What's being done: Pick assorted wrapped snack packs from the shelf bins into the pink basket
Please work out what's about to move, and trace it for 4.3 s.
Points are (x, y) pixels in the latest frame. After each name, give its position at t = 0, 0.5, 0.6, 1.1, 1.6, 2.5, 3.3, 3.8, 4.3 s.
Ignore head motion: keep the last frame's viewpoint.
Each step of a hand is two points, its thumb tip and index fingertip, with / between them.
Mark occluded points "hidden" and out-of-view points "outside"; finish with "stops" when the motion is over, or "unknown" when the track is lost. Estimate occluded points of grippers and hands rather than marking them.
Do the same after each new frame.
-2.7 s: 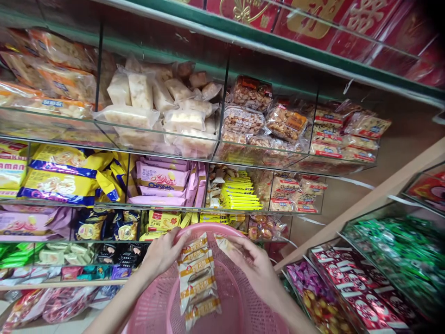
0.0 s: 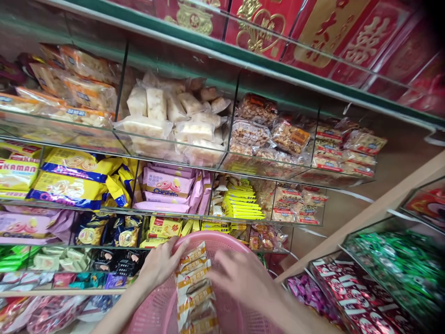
pink plastic basket: (209, 297) (210, 282) (209, 279) (210, 276) (212, 278) (213, 285) (215, 286) stops
white and orange snack pack: hidden hidden hidden hidden hidden (241, 201) (248, 192) (249, 193) (252, 200)

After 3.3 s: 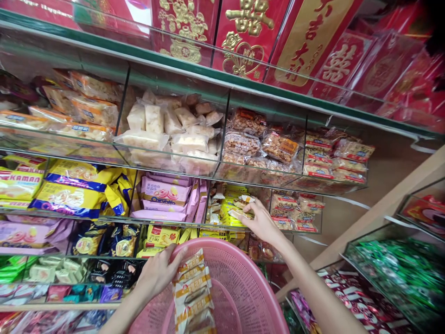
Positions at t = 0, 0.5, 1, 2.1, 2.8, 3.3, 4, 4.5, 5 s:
pink plastic basket: (211, 299) (212, 301) (211, 301) (209, 308) (206, 320) (207, 321) (206, 318) (211, 310) (209, 312)
white and orange snack pack: (245, 199) (245, 201) (247, 208) (217, 258) outside outside outside outside outside
white and orange snack pack: (240, 215) (240, 217) (240, 218) (240, 218) (240, 218) (240, 218) (240, 218) (239, 213) (231, 235)
right hand: (241, 216)/(243, 213) (243, 198)/(254, 193) (252, 216)/(257, 203) (232, 249)/(230, 252) outside outside/(217, 331) (225, 297)/(233, 298) (239, 218)/(240, 208) (234, 232)/(229, 221)

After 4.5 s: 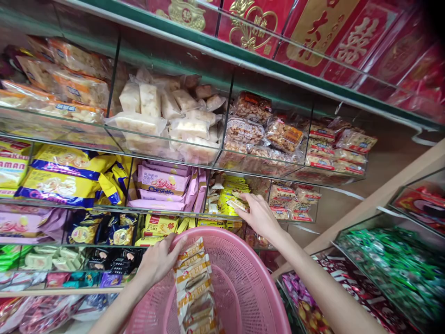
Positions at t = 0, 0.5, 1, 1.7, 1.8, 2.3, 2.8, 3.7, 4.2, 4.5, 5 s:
pink plastic basket: (209, 293) (207, 295) (203, 297) (200, 302) (200, 303) (202, 305) (201, 309) (200, 311) (201, 311) (200, 312) (192, 321)
white and orange snack pack: (198, 315) (197, 317) (197, 318) (195, 325) (195, 325) (197, 328) (196, 330) (195, 332) outside outside outside
white and orange snack pack: (238, 203) (230, 224) (222, 249) (212, 263) (208, 266) (205, 267) (203, 271) (200, 275) (201, 274) (200, 277) (202, 287)
left hand: (184, 238)/(179, 243) (183, 239)/(177, 245) (181, 239)/(177, 242) (182, 239)/(176, 244) (182, 239)/(176, 246) (182, 241)/(176, 248) (181, 242)/(176, 243) (180, 243)/(174, 247) (181, 243)/(176, 248) (179, 244)/(174, 251) (175, 246)/(171, 249)
right hand: (238, 208)/(238, 198) (233, 221)/(229, 211) (224, 244)/(213, 231) (213, 267)/(205, 242) (212, 269)/(206, 242) (209, 281)/(217, 253) (206, 285)/(215, 256) (202, 289)/(211, 261) (202, 287)/(212, 257) (201, 289)/(208, 261) (202, 279)/(206, 281)

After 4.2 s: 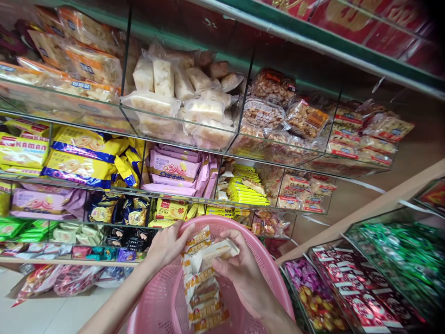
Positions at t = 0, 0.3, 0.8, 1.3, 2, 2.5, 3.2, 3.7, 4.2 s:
pink plastic basket: (211, 286) (210, 287) (203, 293) (181, 310) (186, 309) (217, 273) (227, 285) (225, 275) (220, 261)
white and orange snack pack: (206, 304) (204, 307) (196, 311) hidden hidden hidden hidden hidden hidden
white and orange snack pack: (214, 253) (213, 256) (214, 265) (191, 317) (176, 328) hidden hidden hidden hidden
left hand: (192, 225)/(186, 230) (190, 226)/(185, 232) (187, 228)/(182, 230) (176, 234)/(171, 234) (176, 236)/(173, 236) (193, 223)/(187, 224) (202, 228)/(194, 230) (198, 228)/(191, 231) (192, 223)/(186, 224)
right hand: (216, 265)/(224, 239) (214, 266)/(220, 242) (215, 258)/(217, 260) (183, 315)/(195, 312) (179, 325)/(193, 320) (259, 191)/(259, 177) (262, 189)/(259, 173) (262, 181)/(256, 169) unknown

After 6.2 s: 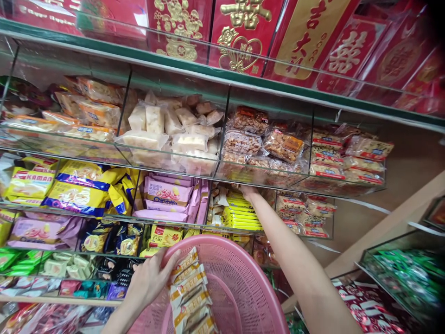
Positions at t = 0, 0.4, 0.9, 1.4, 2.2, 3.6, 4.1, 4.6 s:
orange and brown snack pack: hidden (237, 190) (241, 199) (249, 194) (244, 191) hidden hidden hidden
left hand: (176, 253)/(171, 254) (180, 251)/(174, 250) (181, 249)/(175, 248) (183, 249)/(177, 247) (181, 253)/(176, 255) (173, 262)/(177, 253) (174, 259)/(175, 254) (177, 258)/(174, 256)

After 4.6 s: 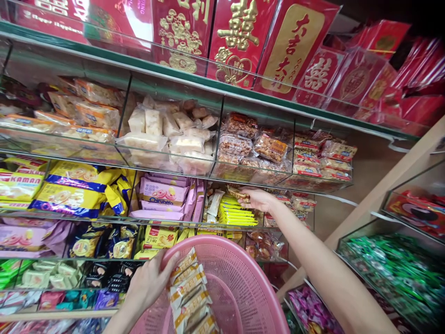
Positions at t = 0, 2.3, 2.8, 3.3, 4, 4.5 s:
pink plastic basket: (211, 297) (209, 288) (209, 289) (211, 291) (210, 294) (209, 297)
left hand: (174, 256)/(170, 255) (165, 257)/(163, 252) (168, 259)/(166, 253) (165, 265)/(170, 255) (173, 253)/(167, 254) (175, 254)/(169, 255)

